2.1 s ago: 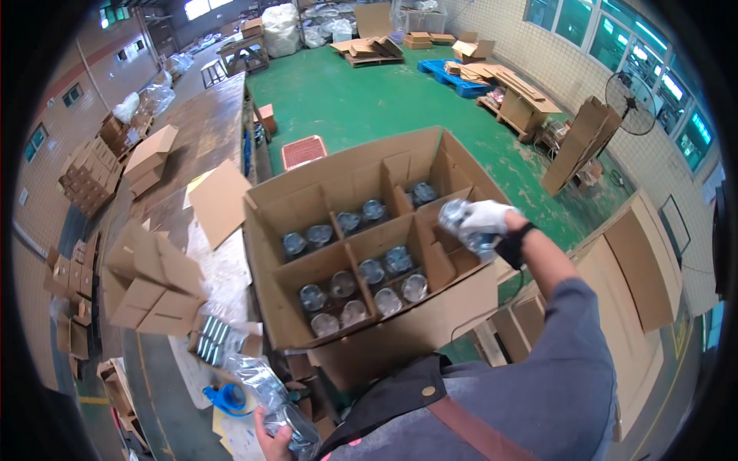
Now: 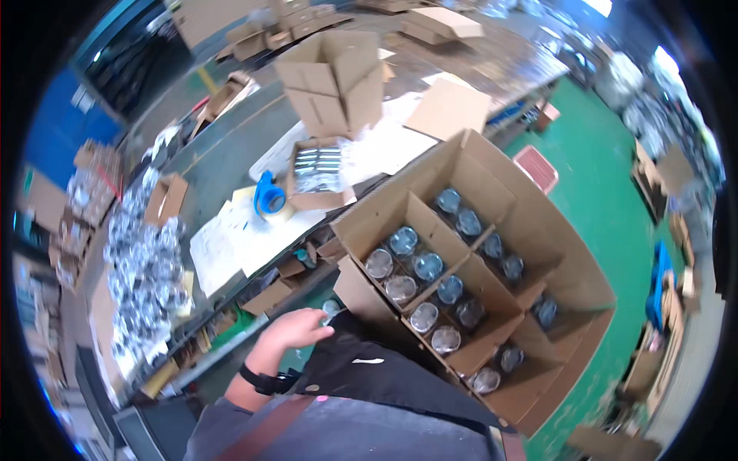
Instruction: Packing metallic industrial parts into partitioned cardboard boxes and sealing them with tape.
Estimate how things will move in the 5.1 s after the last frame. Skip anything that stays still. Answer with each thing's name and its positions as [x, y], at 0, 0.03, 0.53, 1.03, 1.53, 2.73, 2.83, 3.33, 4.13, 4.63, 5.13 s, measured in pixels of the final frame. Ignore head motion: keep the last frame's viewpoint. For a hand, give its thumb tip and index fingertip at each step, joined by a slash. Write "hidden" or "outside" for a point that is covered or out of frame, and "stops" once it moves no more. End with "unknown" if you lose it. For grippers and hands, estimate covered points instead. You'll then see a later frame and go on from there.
handful of metal tubes: hidden hidden hidden hidden [301, 181] [454, 222] [451, 223] [443, 220] [431, 237] [429, 221] [415, 227]
handful of metal tubes: hidden hidden hidden hidden [332, 142] [488, 254] [489, 252] [504, 269] [486, 281] [511, 273] [551, 259]
left hand: [338, 327]/[333, 319] [327, 326]/[322, 319] [318, 173]/[320, 154] [309, 194]/[313, 180] [300, 189]/[303, 178] [468, 232]/[459, 219] [462, 230]/[446, 219] [458, 230]/[452, 214] [439, 256]/[435, 240] [438, 232]/[431, 230] [416, 231]/[410, 224]
right hand: [426, 364]/[424, 359] [430, 363]/[428, 358] [421, 290]/[418, 284] [322, 170]/[325, 167] [326, 155]/[327, 150] [484, 250]/[490, 253] [483, 249]/[491, 252] [505, 264]/[509, 271] [479, 277]/[482, 286] [479, 305]/[479, 308] [561, 249]/[557, 248]

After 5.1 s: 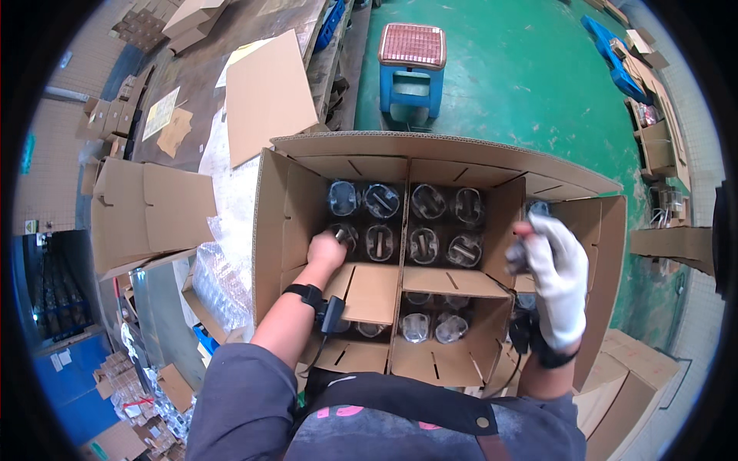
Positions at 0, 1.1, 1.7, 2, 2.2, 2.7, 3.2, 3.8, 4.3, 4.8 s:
clear bubble wrap: [223, 282] [223, 282] [229, 281] [177, 324] [196, 322] stops
handful of metal tubes: [518, 256] [527, 343] [293, 386] [232, 374] hidden hidden hidden [200, 324] [540, 453] [600, 356]
handful of metal tubes: hidden hidden hidden hidden hidden hidden hidden [236, 310] [270, 390] [335, 275]
left hand: [345, 241]/[335, 236] [366, 198]/[356, 183] [242, 261]/[225, 252] [177, 344]/[176, 341] [171, 396]/[165, 402] [251, 310]/[242, 294] [252, 313]/[239, 291] [240, 320]/[237, 309] [266, 389]/[288, 379] [341, 282]/[329, 269]
right hand: [529, 234]/[521, 221] [547, 338]/[545, 329] [292, 391]/[294, 374] [229, 374]/[229, 366] [212, 326]/[212, 319] [248, 287]/[244, 280] [245, 291]/[241, 284] [211, 340]/[204, 325] [564, 459]/[568, 430] [605, 358]/[607, 332]

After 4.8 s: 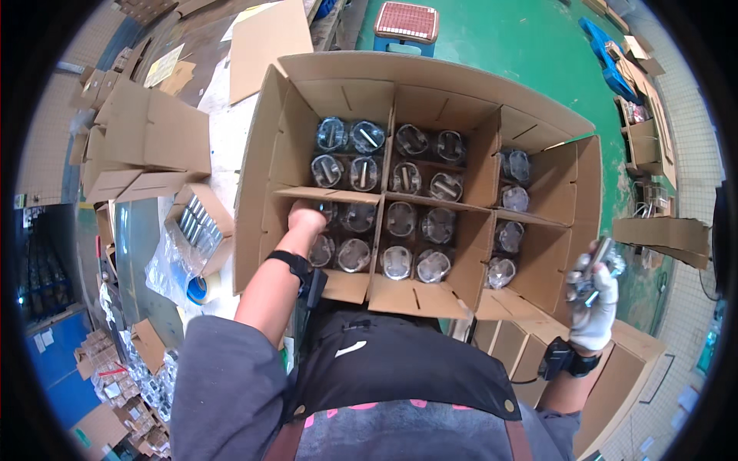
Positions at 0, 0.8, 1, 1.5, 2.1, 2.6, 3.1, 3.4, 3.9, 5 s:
handful of metal tubes: [594, 271] hidden hidden hidden hidden hidden hidden hidden hidden [595, 197]
handful of metal tubes: [321, 211] [333, 252] hidden hidden hidden [340, 241] [335, 243] [347, 249] hidden [317, 258]
left hand: [326, 217]/[315, 206] [336, 227]/[343, 225] [366, 218]/[366, 216] [362, 230]/[361, 228] [353, 230]/[349, 226] [351, 244]/[352, 228] [351, 257]/[341, 242] [353, 264]/[345, 247] [355, 255]/[353, 247] [323, 265]/[315, 263]
right hand: [600, 268]/[596, 248] [490, 164]/[492, 149] [501, 157]/[506, 154] [521, 167]/[524, 165] [484, 195]/[488, 202] [488, 187]/[494, 194] [514, 195]/[512, 202] [514, 203]/[509, 205] [521, 163]/[522, 162] [604, 183]/[598, 176]

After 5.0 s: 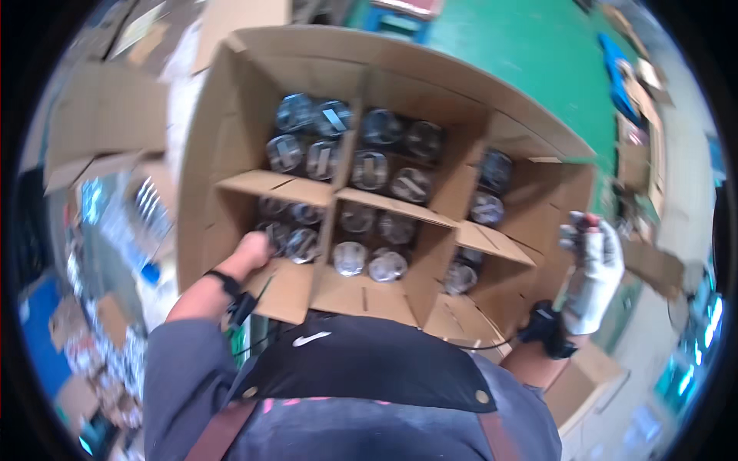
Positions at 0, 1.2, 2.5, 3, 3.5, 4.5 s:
handful of metal tubes: [579, 236] [281, 282] [136, 186] [399, 418] [489, 340] [469, 243]
handful of metal tubes: hidden hidden hidden [108, 189] [104, 251] [389, 207]
left hand: [276, 247]/[268, 243] [260, 287]/[255, 279] [171, 194]/[168, 185] [118, 184]/[115, 172] [92, 253]/[95, 220] [401, 218]/[389, 199]
right hand: [593, 225]/[588, 213] [283, 302]/[276, 277] [143, 197]/[138, 187] [400, 436]/[432, 395] [481, 334]/[492, 320] [464, 234]/[466, 232]

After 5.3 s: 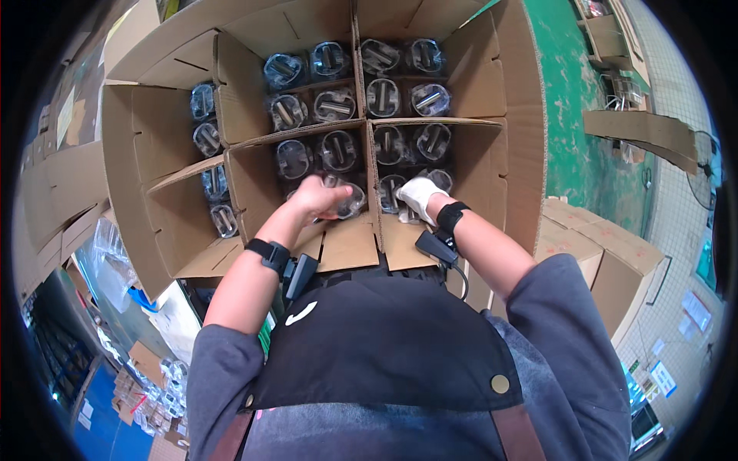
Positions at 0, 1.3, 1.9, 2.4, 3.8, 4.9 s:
clear bubble wrap: [112, 256] [112, 256] [112, 256] [112, 256] [164, 394] [112, 296]
handful of metal tubes: [406, 198] [426, 160] [426, 175] hidden hidden hidden
handful of metal tubes: [334, 188] [296, 204] [299, 200] hidden hidden hidden
left hand: [351, 190]/[344, 193] [306, 212]/[291, 205] [306, 207]/[288, 202] [291, 167]/[288, 165] [158, 401]/[156, 402] [194, 381]/[191, 372]
right hand: [398, 195]/[405, 202] [420, 157]/[420, 152] [425, 168]/[425, 164] [437, 179]/[437, 168] [172, 403]/[171, 395] [113, 304]/[107, 299]

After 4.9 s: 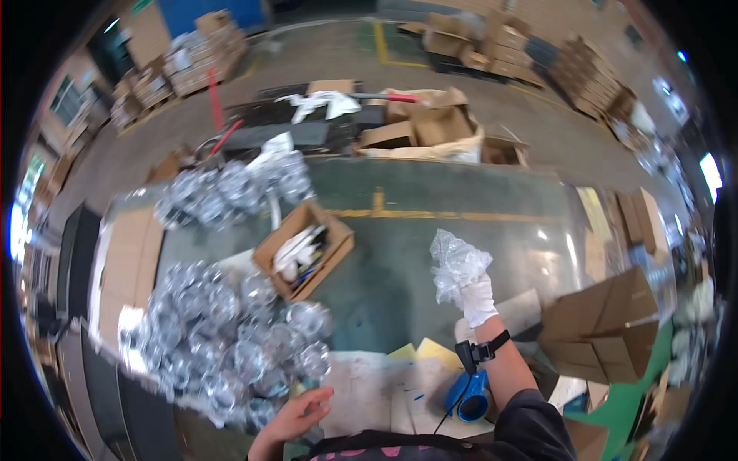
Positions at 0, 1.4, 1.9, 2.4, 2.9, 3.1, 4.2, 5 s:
clear bubble wrap: [458, 263] [451, 126] stops
left hand: [331, 412]/[334, 394] [266, 448]/[291, 420] outside unknown
right hand: [454, 270]/[460, 255] [467, 279]/[456, 262] unknown

